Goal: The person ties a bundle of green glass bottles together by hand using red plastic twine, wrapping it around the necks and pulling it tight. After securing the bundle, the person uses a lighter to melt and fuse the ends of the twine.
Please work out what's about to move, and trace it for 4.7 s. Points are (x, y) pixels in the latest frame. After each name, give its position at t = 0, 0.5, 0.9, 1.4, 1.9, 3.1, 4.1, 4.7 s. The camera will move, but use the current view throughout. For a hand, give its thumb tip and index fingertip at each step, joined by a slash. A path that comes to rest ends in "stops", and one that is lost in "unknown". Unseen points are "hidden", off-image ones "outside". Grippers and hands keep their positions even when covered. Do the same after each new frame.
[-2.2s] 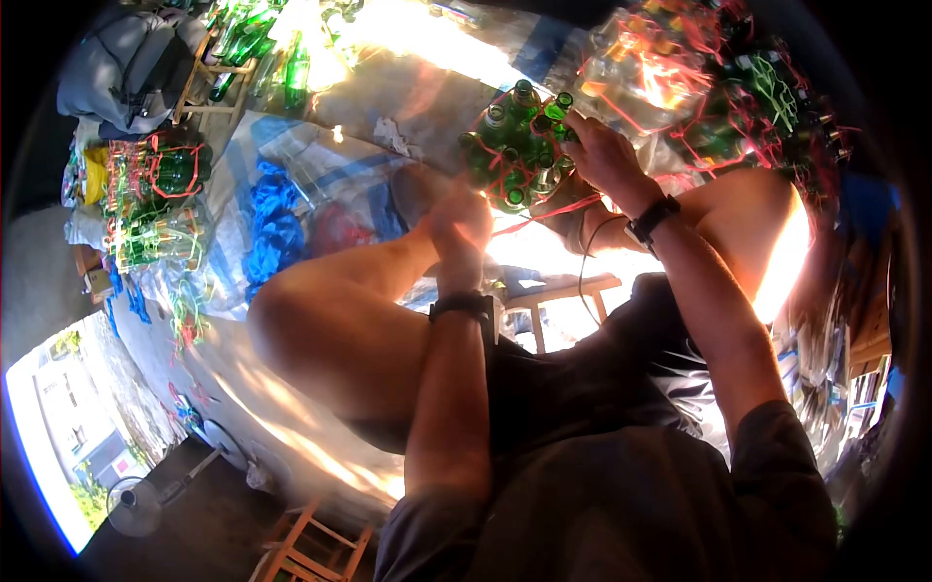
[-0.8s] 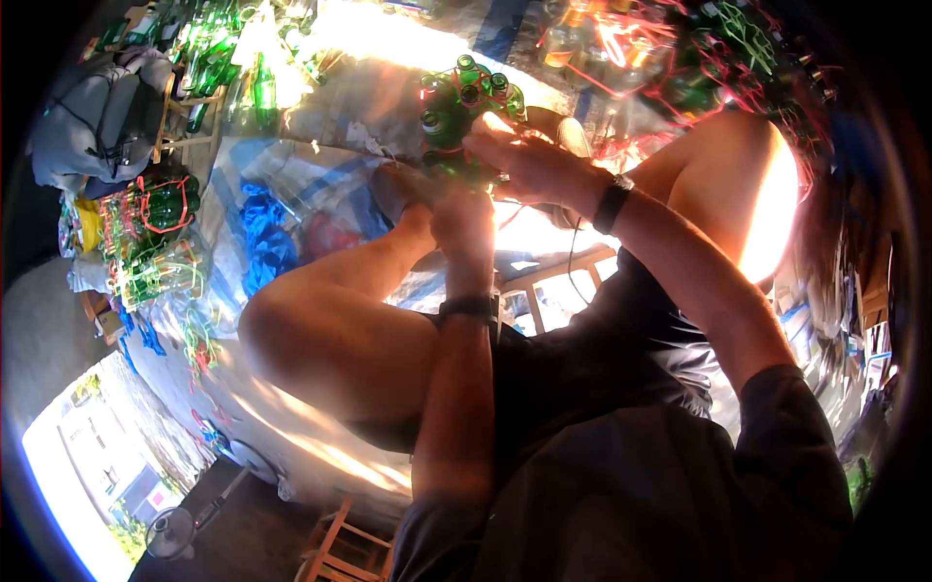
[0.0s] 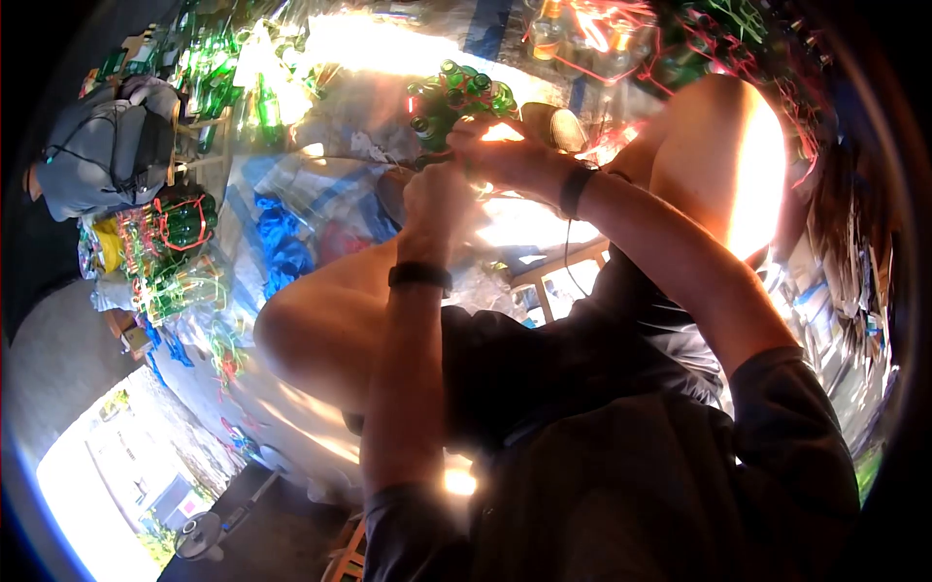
red plastic twine: (486, 195) (472, 189) (471, 194) (490, 207) (488, 209) (480, 204) (478, 201) (457, 171)
left hand: (467, 180)/(460, 179) (455, 163)/(456, 162) (447, 164)/(441, 168) (439, 181)/(443, 182) (436, 187)/(445, 187) (439, 175)/(445, 177) stops
right hand: (460, 163)/(457, 151) (470, 143)/(464, 137) (448, 152)/(448, 149) (450, 142)/(452, 143) (471, 166)/(449, 140) (462, 172)/(446, 171) (457, 159)/(454, 155) (460, 150)/(455, 146)

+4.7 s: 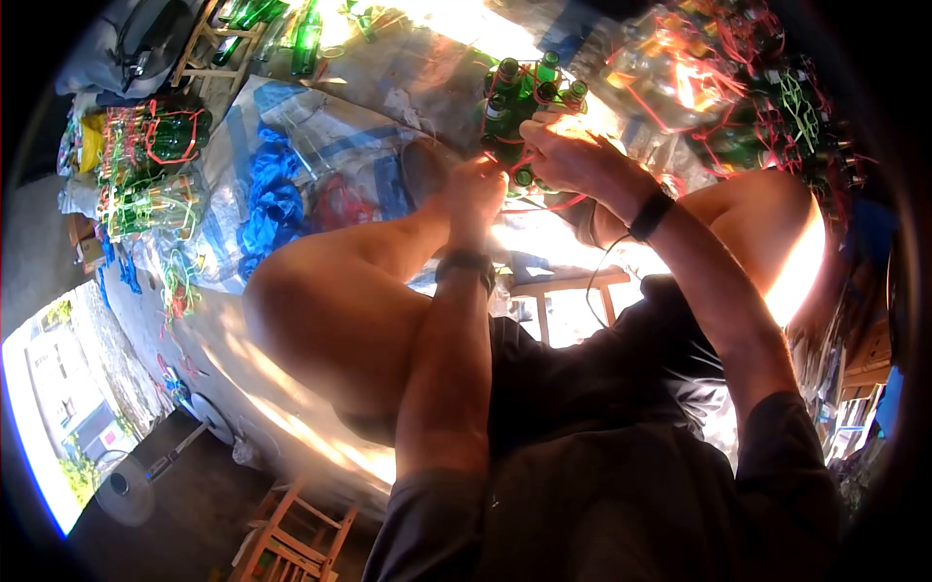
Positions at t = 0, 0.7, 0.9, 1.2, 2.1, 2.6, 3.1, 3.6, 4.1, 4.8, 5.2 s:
left hand: (497, 166)/(500, 166) (495, 167)/(502, 168) (500, 169)/(509, 168) (500, 169)/(505, 170) (503, 167)/(509, 168) (500, 174)/(505, 171) (494, 172)/(504, 168) (486, 164)/(490, 159) (488, 166)/(488, 162) (487, 157)/(480, 144) (484, 153)/(474, 134)
right hand: (540, 148)/(536, 141) (551, 145)/(537, 131) (552, 142)/(539, 128) (552, 138)/(550, 132) (550, 112)/(548, 112) (543, 113)/(541, 105) (541, 109)/(538, 108) (554, 122)/(539, 121) (556, 96)/(554, 105) (518, 157)/(535, 131) (488, 173)/(525, 124)

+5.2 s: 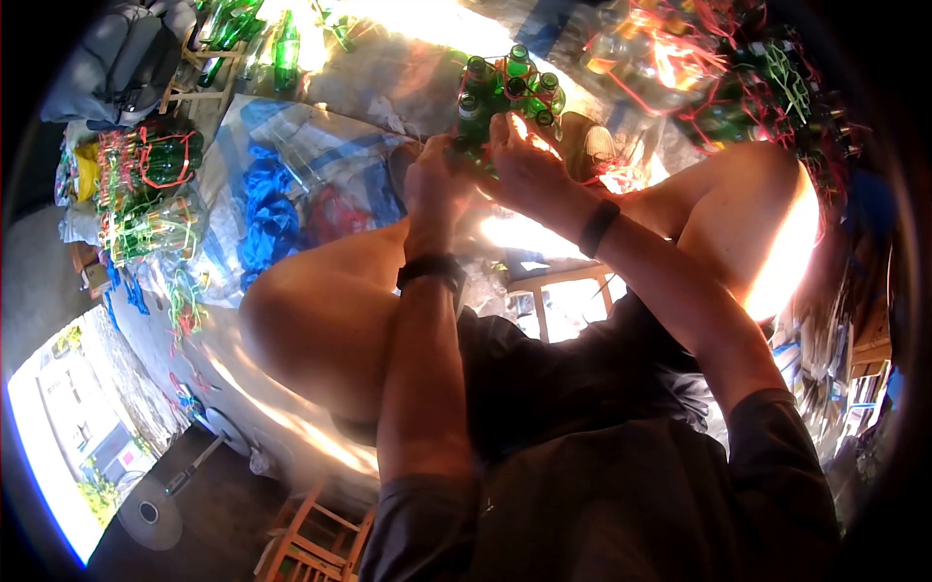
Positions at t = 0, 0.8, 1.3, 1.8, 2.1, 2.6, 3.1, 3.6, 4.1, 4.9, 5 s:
red plastic twine: (481, 167) (577, 184) (501, 201) (530, 215) (534, 212) (537, 204) (532, 193) (529, 191) (532, 199) (517, 204) (516, 205)
left hand: (463, 154)/(451, 136) (466, 151)/(460, 129) (478, 161)/(479, 145) (516, 177)/(514, 156) (509, 175)/(512, 156) (517, 170)/(516, 159) (520, 150)/(518, 152) (503, 150)/(503, 151) (485, 155)/(482, 159) (480, 182)/(479, 186) (478, 180)/(479, 184)
right hand: (466, 174)/(501, 121) (474, 159)/(490, 125) (506, 158)/(501, 132) (540, 154)/(507, 128) (537, 156)/(512, 126) (526, 159)/(512, 128) (517, 160)/(512, 133) (509, 148)/(514, 130) (521, 154)/(507, 122) (512, 152)/(500, 154) (514, 155)/(498, 158)

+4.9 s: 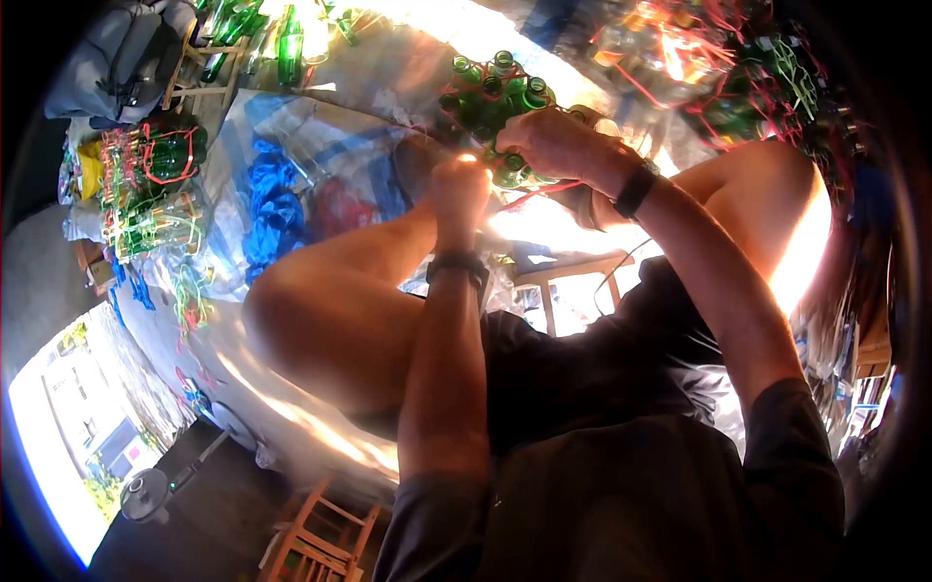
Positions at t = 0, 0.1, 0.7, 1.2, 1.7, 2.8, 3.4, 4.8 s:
red plastic twine: (524, 196) (523, 198) (527, 193) (524, 192) (523, 190) (529, 143) (526, 136) (531, 143)
left hand: (487, 174)/(486, 178) (485, 172)/(485, 176) (483, 161)/(490, 158) (486, 160)/(495, 157) (490, 160)/(499, 148) (496, 158)/(498, 160) (495, 157)/(494, 159) (494, 162)/(504, 156)
right hand: (520, 144)/(507, 146) (521, 147)/(505, 150) (531, 161)/(498, 157) (517, 154)/(501, 152) (505, 143)/(517, 143) (550, 123)/(550, 105) (553, 100)/(555, 97) (546, 97)/(537, 95)

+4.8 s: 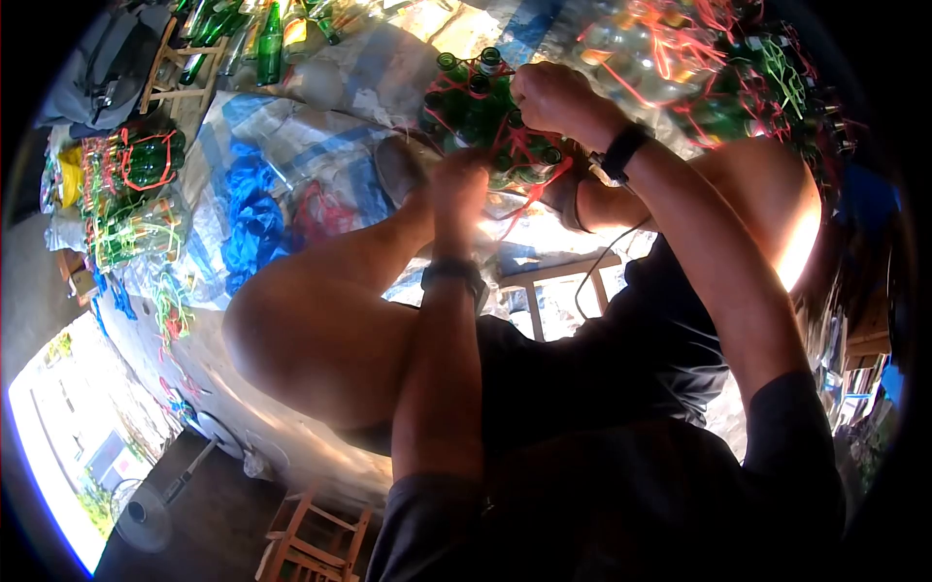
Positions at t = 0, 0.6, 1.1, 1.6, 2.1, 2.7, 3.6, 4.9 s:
red plastic twine: (517, 144) (519, 149) (522, 151) (530, 194) (530, 194) (534, 185) (567, 180) (534, 241)
left hand: (479, 163)/(489, 157) (473, 158)/(479, 150) (464, 150)/(458, 136) (463, 142)/(463, 117) (471, 140)/(471, 115) (494, 144)/(488, 128) (492, 136)/(487, 122) (490, 144)/(483, 122)
right hand: (534, 97)/(525, 95) (540, 109)/(531, 110) (536, 117)/(536, 103) (543, 163)/(546, 147) (558, 157)/(551, 148) (572, 116)/(561, 108) (589, 172)/(617, 192) (553, 169)/(541, 152)

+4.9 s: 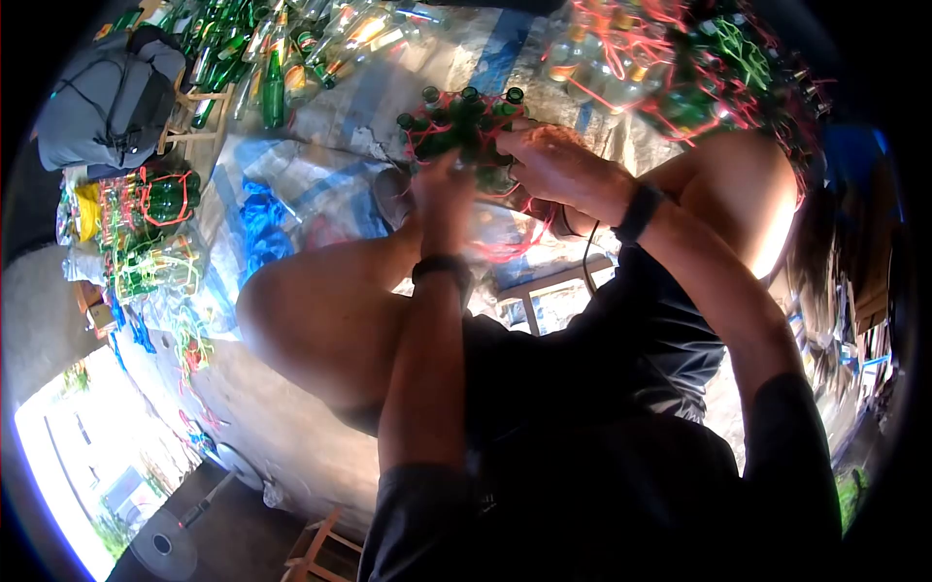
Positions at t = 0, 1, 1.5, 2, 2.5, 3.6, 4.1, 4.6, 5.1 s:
bundle of green glass bottles: (465, 137) (467, 130) (474, 118) (476, 116) (476, 118) (470, 125) stops
red plastic twine: (510, 240) (512, 232) (506, 211) (497, 201) (488, 191) (487, 204) stops
left hand: (466, 162)/(459, 144) (469, 158)/(467, 144) (473, 143)/(479, 137) (462, 140)/(476, 136) (473, 126)/(476, 123) (451, 144)/(456, 140) (445, 148)/(452, 144) (450, 144)/(451, 142) (447, 138)/(447, 137)
right hand: (518, 173)/(506, 160) (494, 146)/(488, 132) (481, 149)/(482, 141) (495, 138)/(481, 134) (496, 137)/(486, 121) (485, 145)/(485, 119) (481, 145)/(484, 117) (489, 141)/(481, 114) (491, 139)/(481, 113)

